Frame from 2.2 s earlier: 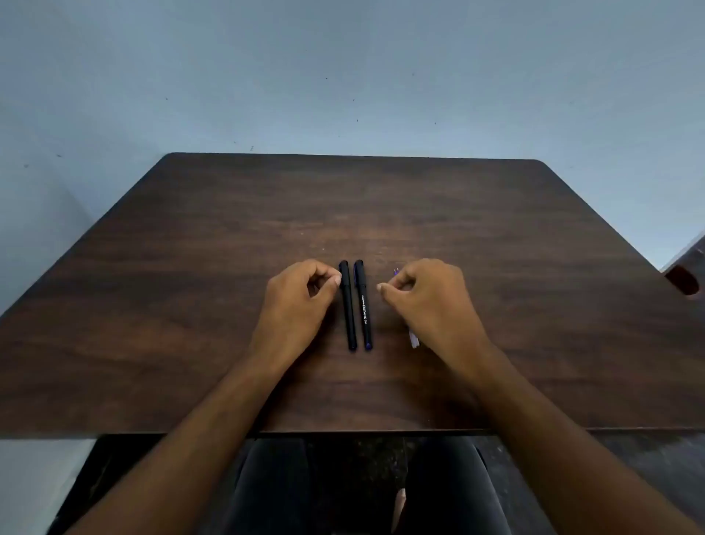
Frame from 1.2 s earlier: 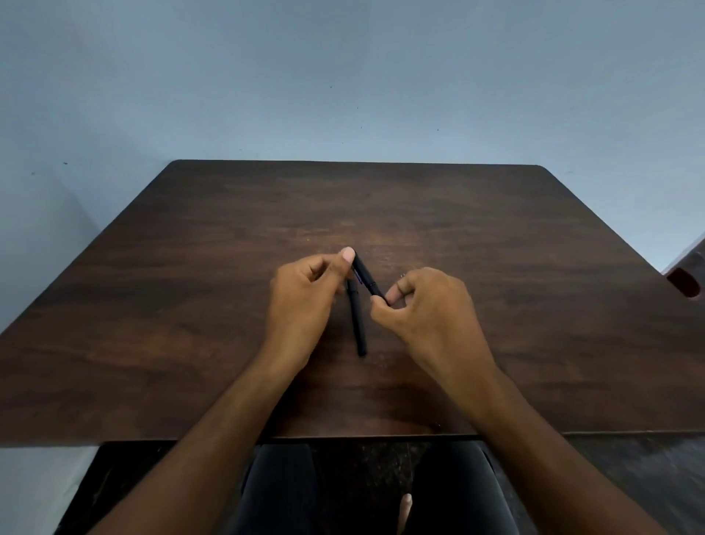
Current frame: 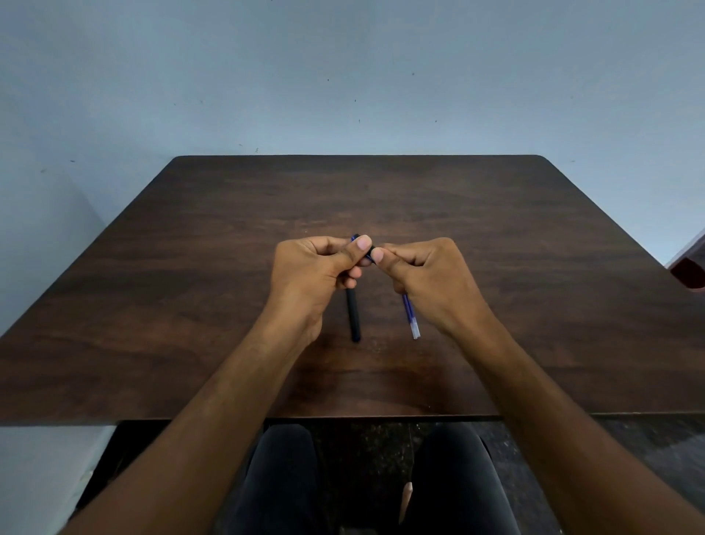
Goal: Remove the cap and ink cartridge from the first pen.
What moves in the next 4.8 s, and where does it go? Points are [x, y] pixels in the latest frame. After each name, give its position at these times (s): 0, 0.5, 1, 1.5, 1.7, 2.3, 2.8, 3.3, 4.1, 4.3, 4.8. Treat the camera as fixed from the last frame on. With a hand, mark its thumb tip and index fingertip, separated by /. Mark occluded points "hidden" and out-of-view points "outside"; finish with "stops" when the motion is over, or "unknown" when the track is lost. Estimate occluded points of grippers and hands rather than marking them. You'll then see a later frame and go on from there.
black pen barrel: [397, 272] [402, 282] [391, 296] [390, 307] [390, 310] [383, 287] [380, 282] [383, 280] [381, 282] stops
black pen cap with blue clip: [362, 245] [350, 250] [310, 287] stops
black pen grip section with blue tip: hidden [370, 262] [358, 266] [355, 270] [352, 267] [344, 259] [339, 259] [342, 256] [337, 258] stops
left hand: [366, 241]/[364, 251] [344, 239]/[345, 251] [323, 276]/[310, 271] [327, 270]/[310, 270] [327, 256]/[327, 256] [343, 253]/[347, 255] [339, 255]/[345, 247] [333, 259]/[344, 244] [338, 256]/[348, 245] [338, 256]/[341, 256] [340, 259]/[343, 248]
right hand: [377, 247]/[369, 265] [370, 263]/[373, 299] [378, 286]/[369, 303] [372, 292]/[363, 287] [368, 288]/[357, 286] [359, 274]/[352, 289] [355, 275]/[351, 290] [358, 274]/[350, 284] [356, 277]/[347, 285] stops

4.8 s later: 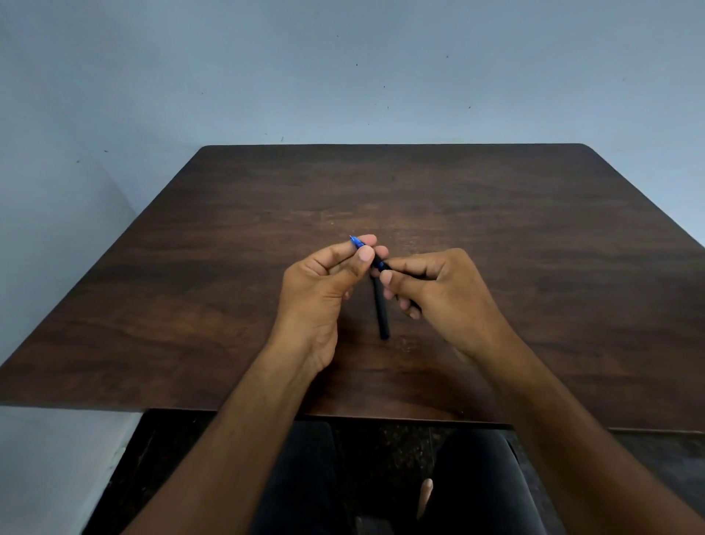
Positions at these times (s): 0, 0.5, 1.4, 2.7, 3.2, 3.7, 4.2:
black pen barrel: [410, 281] [413, 279] [404, 293] [416, 304] [416, 301] [410, 300] [415, 308]
black pen grip section with blue tip: [367, 253] [369, 251] [359, 247] [342, 320] [345, 315] stops
left hand: [371, 253]/[373, 243] [366, 248]/[374, 234] [358, 238]/[356, 245] [367, 301]/[335, 311] [370, 279]/[354, 287] [374, 265]/[369, 256] [349, 247]/[349, 254]
right hand: [384, 271]/[373, 276] [386, 271]/[376, 276] [383, 270]/[377, 270] [394, 279]/[391, 295] [392, 275]/[388, 288] [385, 271]/[378, 275] [397, 284]/[384, 291]

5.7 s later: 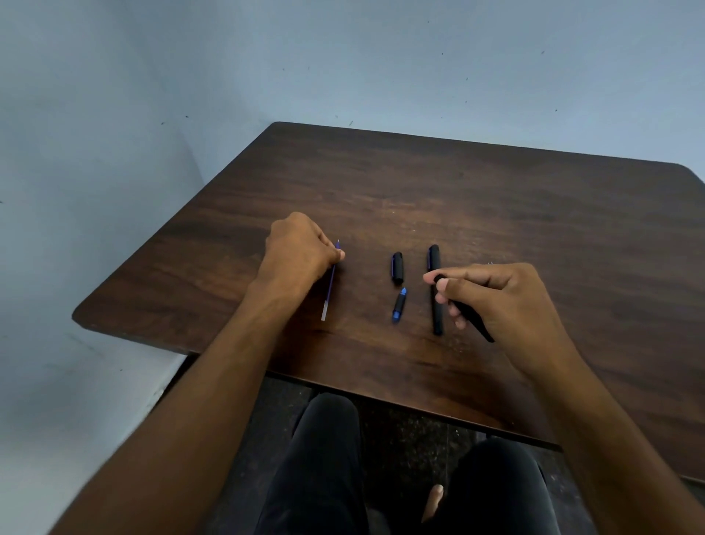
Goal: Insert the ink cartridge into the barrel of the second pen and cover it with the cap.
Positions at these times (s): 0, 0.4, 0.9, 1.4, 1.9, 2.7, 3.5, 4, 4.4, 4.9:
black pen barrel: [466, 311] [465, 310] [467, 306] [473, 293] [480, 296] [465, 287] [457, 293] [447, 293] [454, 296] [447, 296]
blue ink cartridge: hidden hidden hidden [513, 312] [513, 312] [513, 312] [524, 307] [539, 294] [583, 252] [580, 257]
left hand: [344, 251]/[334, 255] [350, 257]/[338, 259] [360, 247]/[351, 242] [481, 287]/[471, 263] [491, 289]/[484, 266] [471, 290]/[469, 270] [464, 297]/[460, 277] [455, 297]/[452, 278] [458, 299]/[463, 279] [452, 302]/[458, 281]
right hand: [445, 282]/[430, 277] [443, 281]/[428, 278] [448, 271]/[436, 270] [481, 260]/[484, 257] [497, 265]/[498, 264] [493, 283]/[508, 297] [491, 293]/[523, 291] [504, 278]/[528, 296] [557, 242]/[557, 257] [547, 252]/[545, 262]

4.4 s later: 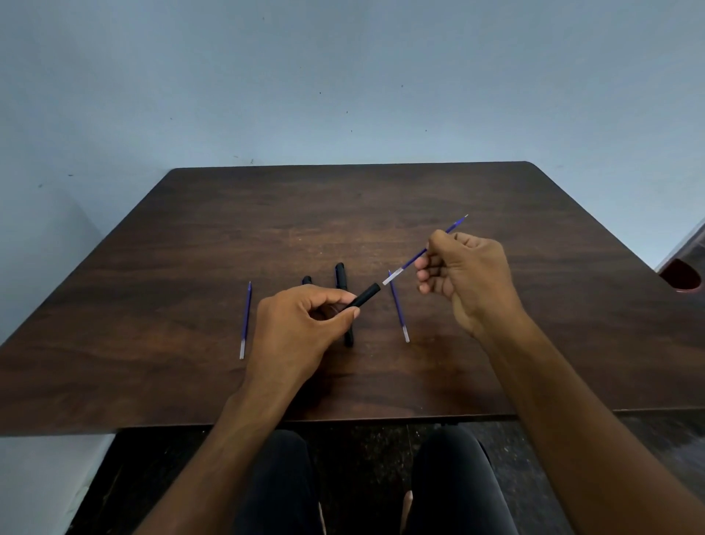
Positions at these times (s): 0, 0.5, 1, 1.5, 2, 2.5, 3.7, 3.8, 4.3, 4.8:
black pen barrel: [351, 307] [346, 308] [339, 305] [339, 304] [340, 303] [292, 300] [273, 298] [271, 299] [279, 303] [292, 304]
black pen grip section with blue tip: [303, 325] [303, 325] [303, 325] [303, 325] [303, 325] [303, 325] [313, 301] [324, 289] [369, 261] [366, 275]
blue ink cartridge: [425, 250] [420, 255] [395, 274] [373, 286] [372, 283] [314, 268] [293, 267] [296, 270] [313, 282] [327, 284]
left hand: [356, 309]/[356, 290] [352, 313]/[352, 293] [340, 308]/[342, 288] [340, 307]/[342, 287] [339, 306]/[340, 287] [294, 303]/[295, 288] [272, 301]/[273, 283] [271, 302]/[273, 283] [277, 305]/[281, 287] [288, 308]/[294, 289]
right hand: [427, 243]/[428, 255] [420, 253]/[417, 262] [398, 275]/[393, 278] [373, 287]/[373, 292] [389, 272]/[387, 276] [359, 265]/[358, 266] [313, 305]/[305, 295] [325, 294]/[318, 285] [373, 262]/[365, 256] [367, 276]/[359, 270]

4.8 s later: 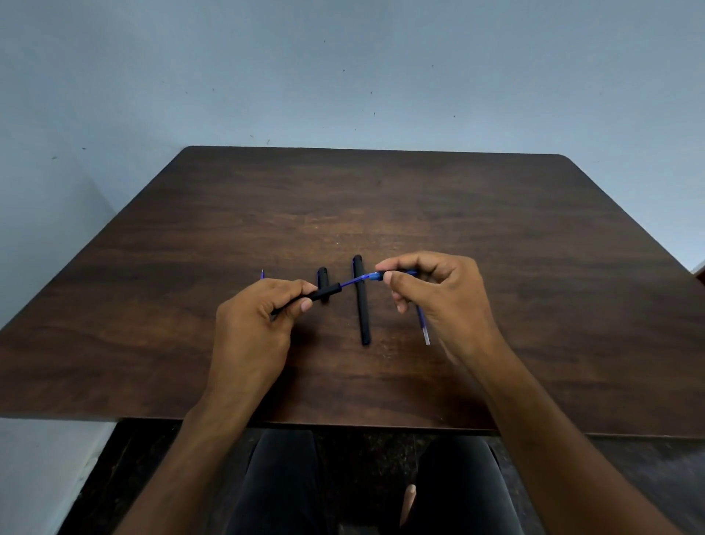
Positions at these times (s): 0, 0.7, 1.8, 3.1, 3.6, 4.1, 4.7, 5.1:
black pen grip section with blue tip: [392, 275] [405, 267] [391, 278] [374, 286] [366, 283] stops
right hand: [389, 273]/[381, 266] [399, 265]/[390, 258] [385, 284]/[376, 269] [364, 276]/[372, 291] [377, 275]/[382, 284] [372, 296]/[374, 278] [371, 281]/[373, 274] [376, 275]/[383, 294]

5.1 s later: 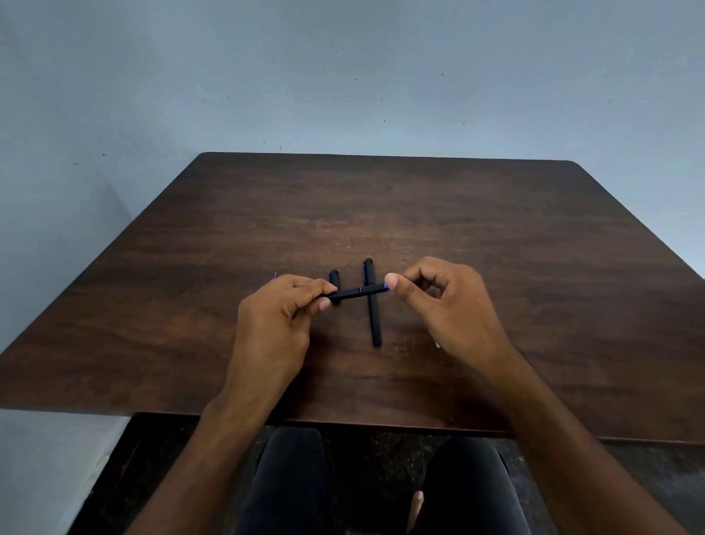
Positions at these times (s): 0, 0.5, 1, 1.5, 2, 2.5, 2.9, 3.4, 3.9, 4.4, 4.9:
black pen barrel: [327, 298] [327, 297] [322, 301] [276, 301] [257, 302] [262, 301] [279, 297] [284, 298] [286, 298] [301, 297] [301, 292]
black pen cap with blue clip: [335, 286] [335, 286] [335, 286] [335, 286] [335, 286] [351, 271] [372, 278] [366, 281] [369, 283] [357, 285] [357, 284]
black pen grip section with blue tip: [378, 288] [378, 288] [373, 292] [326, 280] [307, 283] [310, 286] [328, 284] [333, 287] [335, 288] hidden hidden
left hand: [321, 299]/[331, 283] [320, 298]/[330, 282] [315, 303]/[326, 286] [272, 306]/[280, 285] [251, 308]/[260, 288] [254, 306]/[264, 285] [272, 301]/[283, 280] [276, 302]/[289, 284] [278, 302]/[290, 282] [290, 300]/[303, 283] [289, 294]/[299, 277]
right hand: [388, 277]/[395, 295] [388, 293]/[386, 282] [381, 290]/[385, 292] [367, 275]/[369, 268] [346, 291]/[323, 275] [352, 276]/[338, 265] [375, 283]/[363, 266] [368, 286]/[356, 267] [369, 287]/[357, 266] [357, 288]/[353, 275] [354, 287]/[350, 279]

